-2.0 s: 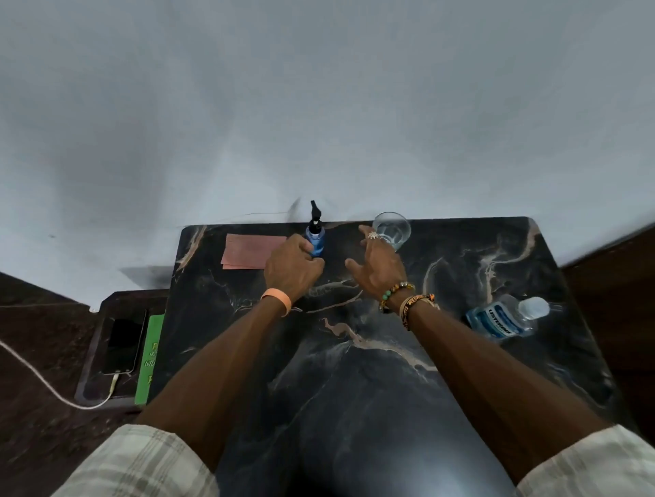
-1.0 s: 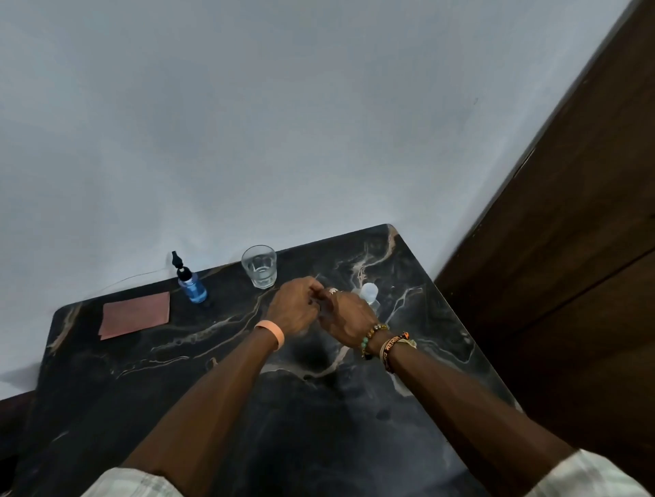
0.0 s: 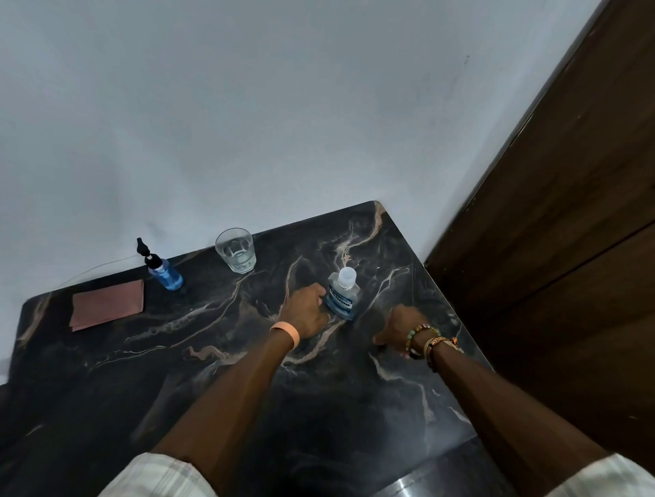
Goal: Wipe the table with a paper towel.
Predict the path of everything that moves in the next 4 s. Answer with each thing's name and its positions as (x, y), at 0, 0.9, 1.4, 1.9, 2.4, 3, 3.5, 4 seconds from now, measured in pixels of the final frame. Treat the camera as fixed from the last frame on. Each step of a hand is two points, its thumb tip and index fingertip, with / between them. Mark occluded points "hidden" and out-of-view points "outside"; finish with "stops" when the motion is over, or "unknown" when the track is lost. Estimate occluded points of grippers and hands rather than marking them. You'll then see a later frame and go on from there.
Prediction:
mouthwash bottle with white cap: (342, 294) (332, 250) (315, 218) (314, 219) (314, 224) stops
folded pink paper towel: (107, 304) (107, 304) (107, 304) (107, 304) (107, 304) (107, 304) (110, 300) (122, 298)
left hand: (328, 315)/(324, 294) (323, 272)/(324, 248) (314, 242)/(318, 218) (313, 246)/(314, 218) (305, 254)/(304, 229) (226, 306)/(231, 298) (78, 324)/(71, 324) (88, 314)/(67, 314)
right hand: (374, 340)/(390, 335) (329, 263)/(334, 254) (312, 232)/(318, 222) (311, 232)/(318, 224) (311, 241)/(334, 215) (230, 275)/(255, 278) (108, 314)/(111, 301) (107, 319)/(109, 306)

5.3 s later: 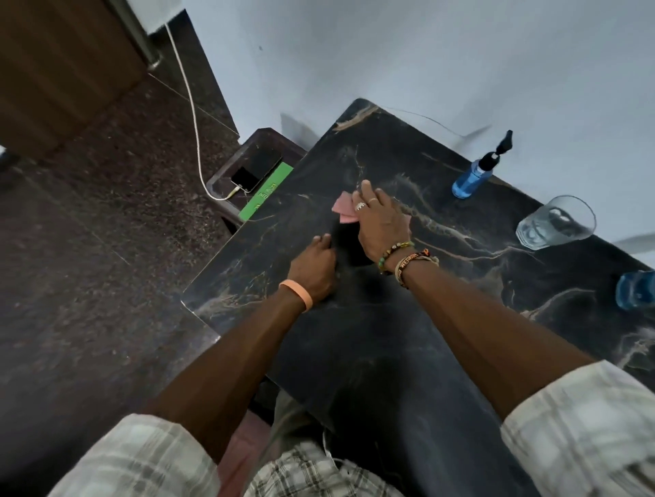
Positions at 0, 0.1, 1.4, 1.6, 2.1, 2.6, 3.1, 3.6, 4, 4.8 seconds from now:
folded pink paper towel: (358, 210) (359, 226) (491, 303) (513, 354) (526, 473) (506, 468) (496, 414) (413, 354) (410, 322) (428, 291)
left hand: (338, 270)/(333, 254) (337, 274)/(333, 250) (406, 291)/(403, 288) (458, 347)/(464, 342) (460, 379)/(464, 378) (458, 377)/(461, 377) (413, 326)/(422, 313) (375, 326)/(375, 308) (382, 325)/(377, 310) (367, 296)/(362, 283)
right hand: (368, 219)/(360, 190) (361, 228)/(353, 205) (493, 309)/(497, 302) (523, 360)/(526, 361) (527, 493)/(526, 465) outside/(522, 473) (523, 419)/(516, 394) (426, 371)/(422, 346) (421, 327)/(423, 316) (423, 306)/(415, 273)

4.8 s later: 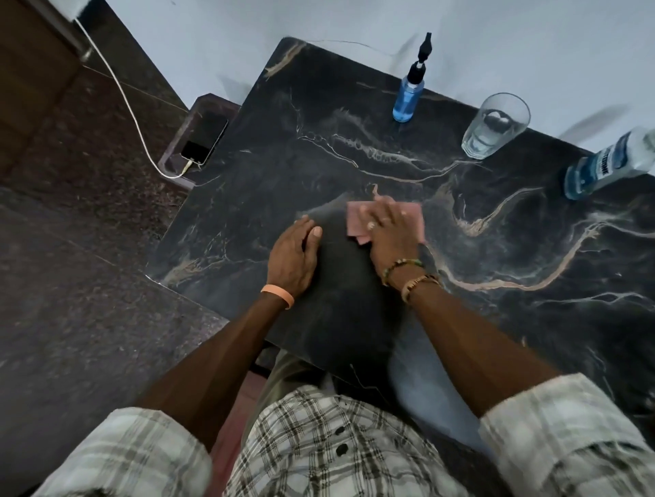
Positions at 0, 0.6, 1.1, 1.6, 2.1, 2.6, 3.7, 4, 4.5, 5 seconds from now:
folded pink paper towel: (385, 221) (311, 230) (365, 263) (380, 257) (441, 286) (554, 317) (653, 357) outside (653, 413) (637, 431)
left hand: (317, 232)/(313, 223) (275, 203)/(280, 202) (349, 216)/(356, 212) (346, 201)/(350, 196) (448, 215)/(445, 245) (578, 269)/(567, 270) (652, 333)/outside (643, 338)/(654, 332) (645, 378)/outside (628, 405)/outside
right hand: (376, 234)/(364, 203) (284, 254)/(273, 231) (346, 285)/(348, 257) (388, 248)/(380, 239) (446, 278)/(442, 265) (552, 321)/(558, 302) outside outside (642, 449)/outside (624, 459)/(651, 472)

